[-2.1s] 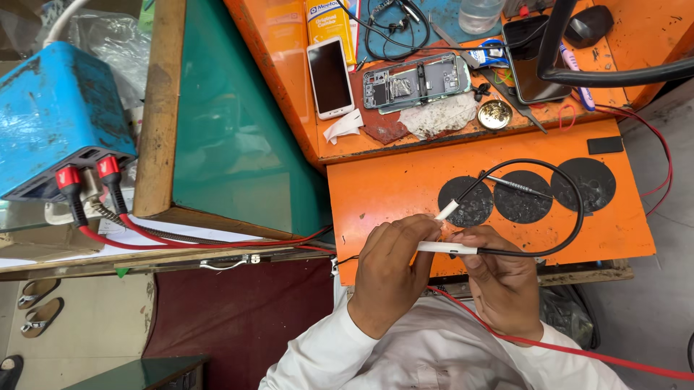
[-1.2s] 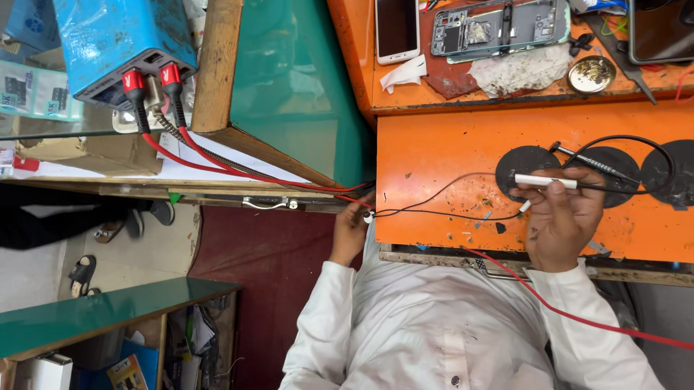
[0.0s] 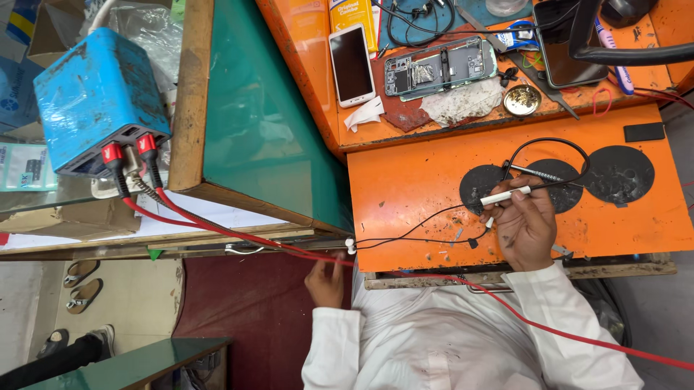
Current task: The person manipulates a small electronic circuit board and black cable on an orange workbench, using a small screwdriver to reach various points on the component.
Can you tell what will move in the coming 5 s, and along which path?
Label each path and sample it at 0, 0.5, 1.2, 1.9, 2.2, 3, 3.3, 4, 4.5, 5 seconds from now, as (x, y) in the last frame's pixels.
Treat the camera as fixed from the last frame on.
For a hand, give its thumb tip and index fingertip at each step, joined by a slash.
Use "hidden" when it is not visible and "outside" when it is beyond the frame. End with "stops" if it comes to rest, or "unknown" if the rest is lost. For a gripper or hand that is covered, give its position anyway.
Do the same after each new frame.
black and white neckband earphones: (529, 190) (528, 198) (432, 250) (474, 218) (470, 210) (488, 218) (486, 220) (481, 224) (474, 224) (464, 221)
metal-sheathed charging cable: (260, 243) (252, 263) (243, 281) (388, 175) (378, 106) (377, 2) (365, 71) (383, 75) (380, 74) (390, 37)
left hand: (340, 255)/(334, 258) (328, 281)/(325, 273) (294, 296)/(312, 292) (435, 278)/(435, 268) (427, 263)/(425, 259) (438, 227)/(433, 220) (456, 232)/(447, 226) (454, 238)/(447, 232) (451, 240)/(440, 238) (438, 234)/(430, 230)
right hand: (519, 193)/(515, 186) (517, 202)/(513, 192) (435, 282)/(419, 274) (458, 224)/(442, 218) (470, 207)/(440, 206) (496, 218)/(470, 216) (495, 221)/(476, 219) (485, 223)/(469, 233) (487, 222)/(451, 214) (520, 243)/(508, 216)

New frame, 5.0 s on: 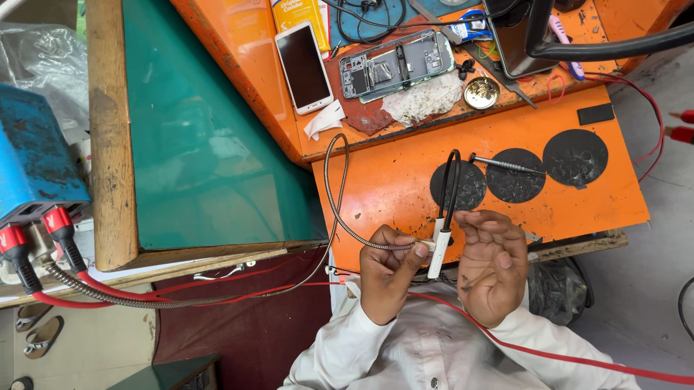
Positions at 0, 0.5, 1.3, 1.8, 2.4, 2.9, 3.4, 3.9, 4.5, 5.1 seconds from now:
black and white neckband earphones: (445, 231) (446, 232) (434, 236) (436, 234) (458, 280) (463, 286) (450, 273) (421, 259) (430, 270) (443, 261)
metal-sheathed charging cable: (330, 245) (330, 246) (329, 248) (326, 250) (341, 304) (339, 313) (335, 305) (319, 289) (314, 284) (317, 269)
left hand: (420, 248)/(411, 243) (420, 251)/(412, 245) (411, 255)/(397, 255) (414, 257)/(404, 256) (436, 299)/(424, 302) (440, 301)/(426, 305) (428, 290)/(413, 292) (395, 277)/(379, 277) (401, 287)/(388, 288) (410, 296)/(403, 286)
right hand: (505, 254)/(490, 227) (459, 257)/(473, 236) (443, 262)/(439, 248) (443, 263)/(440, 249) (462, 307)/(457, 298) (467, 315)/(466, 300) (453, 301)/(451, 284) (424, 301)/(418, 272) (427, 309)/(465, 286) (400, 309)/(456, 283)

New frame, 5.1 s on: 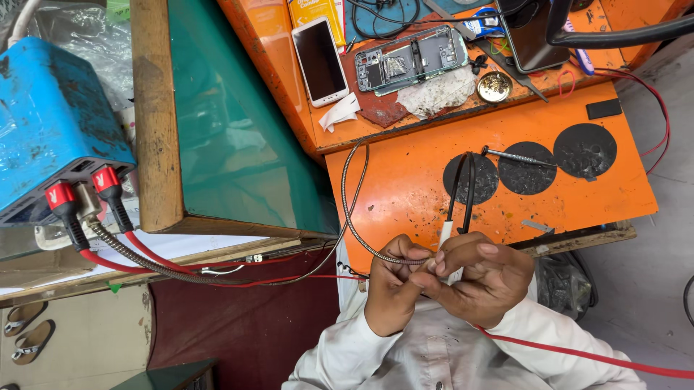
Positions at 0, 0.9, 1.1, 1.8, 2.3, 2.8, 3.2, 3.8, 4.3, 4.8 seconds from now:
black and white neckband earphones: (463, 230) (414, 217) (420, 219) (452, 238) (450, 237) (447, 240) (448, 243) (447, 243) (462, 242) (468, 244)
left hand: (429, 269)/(420, 261) (397, 231)/(399, 229) (399, 231)/(399, 233) (427, 262)/(416, 257) (425, 259)/(412, 254) (432, 258)/(433, 246) (433, 259)/(433, 248) (433, 257)/(433, 245) (428, 266)/(428, 254) (434, 280)/(435, 266)
right hand: (422, 278)/(483, 241) (465, 270)/(488, 246) (454, 272)/(465, 245) (457, 267)/(442, 251) (452, 268)/(442, 243) (446, 263)/(441, 240) (445, 265)/(442, 247) (445, 262)/(441, 244) (459, 262)/(447, 250) (475, 267)/(456, 255)

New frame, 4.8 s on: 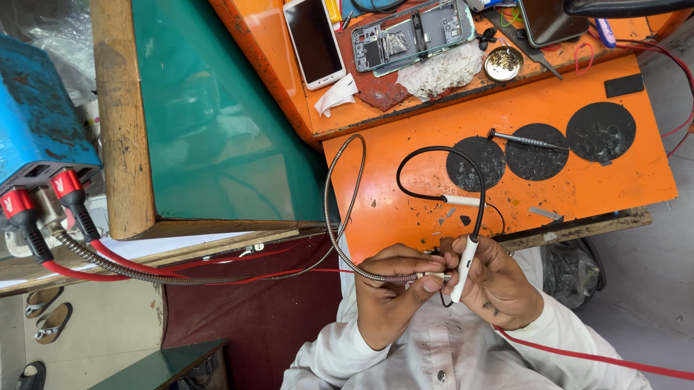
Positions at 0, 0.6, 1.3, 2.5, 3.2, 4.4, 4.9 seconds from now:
black and white neckband earphones: (473, 239) (464, 252) (454, 250) (455, 249) (453, 245) (451, 243) (445, 234)
left hand: (435, 280)/(437, 266) (441, 277)/(438, 262) (437, 268)/(435, 254) (438, 266)/(437, 251) (436, 261)/(437, 249) (434, 257)/(437, 247) (429, 250)/(432, 244)
right hand: (480, 264)/(460, 251) (461, 275)/(456, 259) (447, 274)/(447, 259) (450, 269)/(449, 248) (448, 265)/(447, 246) (447, 265)/(444, 247) (439, 272)/(441, 240)

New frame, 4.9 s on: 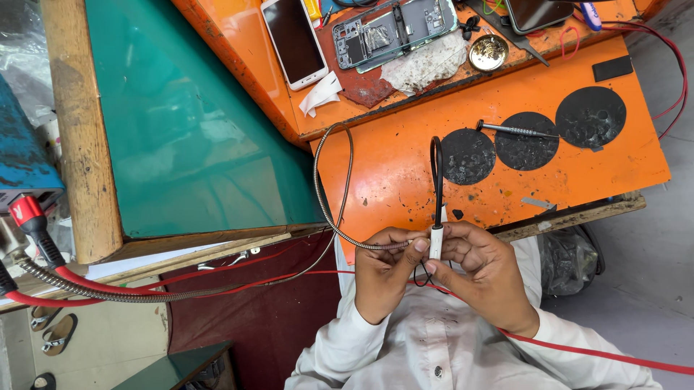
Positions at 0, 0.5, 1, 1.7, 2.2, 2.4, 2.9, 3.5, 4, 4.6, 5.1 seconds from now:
black and white neckband earphones: (437, 227) (444, 228) (425, 227) (402, 222) (419, 231) (428, 241) (429, 254) (430, 254) (434, 254) (421, 240) (416, 232)
flat metal cutter blade: (537, 203) (537, 203) (537, 203) (539, 200) (525, 234) (517, 253) (450, 263) (449, 265) (454, 261) (436, 255) (423, 239)
left hand: (421, 245)/(424, 239) (420, 244)/(424, 236) (411, 260)/(408, 230) (407, 242)/(412, 222) (418, 253)/(429, 226) (433, 262)/(438, 236) (430, 266)/(435, 253) (430, 266)/(435, 252) (435, 271)/(442, 255) (423, 255)/(425, 240) (423, 245)/(424, 222)
right hand: (432, 266)/(433, 235) (436, 251)/(432, 233) (428, 257)/(434, 227) (539, 213)/(543, 189) (530, 220)/(529, 203) (494, 252)/(498, 238) (452, 272)/(457, 257) (449, 268)/(455, 256) (463, 276)/(463, 275) (456, 257)/(452, 248) (442, 250)/(430, 245)

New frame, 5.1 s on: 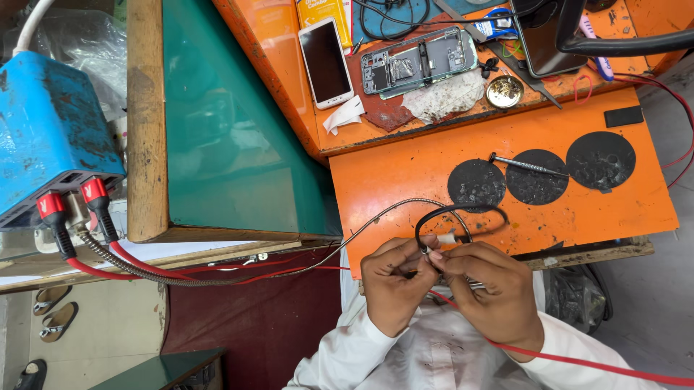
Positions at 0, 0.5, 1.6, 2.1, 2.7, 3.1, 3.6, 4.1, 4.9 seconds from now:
black and white neckband earphones: (424, 247) (408, 217) (417, 193) (416, 202) (435, 211) (437, 209) (433, 212) (429, 204) (420, 189)
flat metal cutter blade: (432, 252) hidden (505, 173) stops
left hand: (430, 260)/(432, 238) (416, 228)/(417, 211) (432, 215)/(425, 189) (421, 209)/(423, 194) (444, 225)/(445, 215) (444, 224)/(444, 214) (441, 223)/(442, 212) (440, 211)/(436, 210) (429, 198)/(435, 193)
right hand: (448, 266)/(438, 259) (509, 215)/(516, 215) (438, 227)/(439, 212) (437, 230)/(441, 213) (445, 225)/(444, 204) (447, 224)/(445, 201) (445, 231)/(441, 203) (439, 224)/(436, 201) (441, 209)/(447, 189)

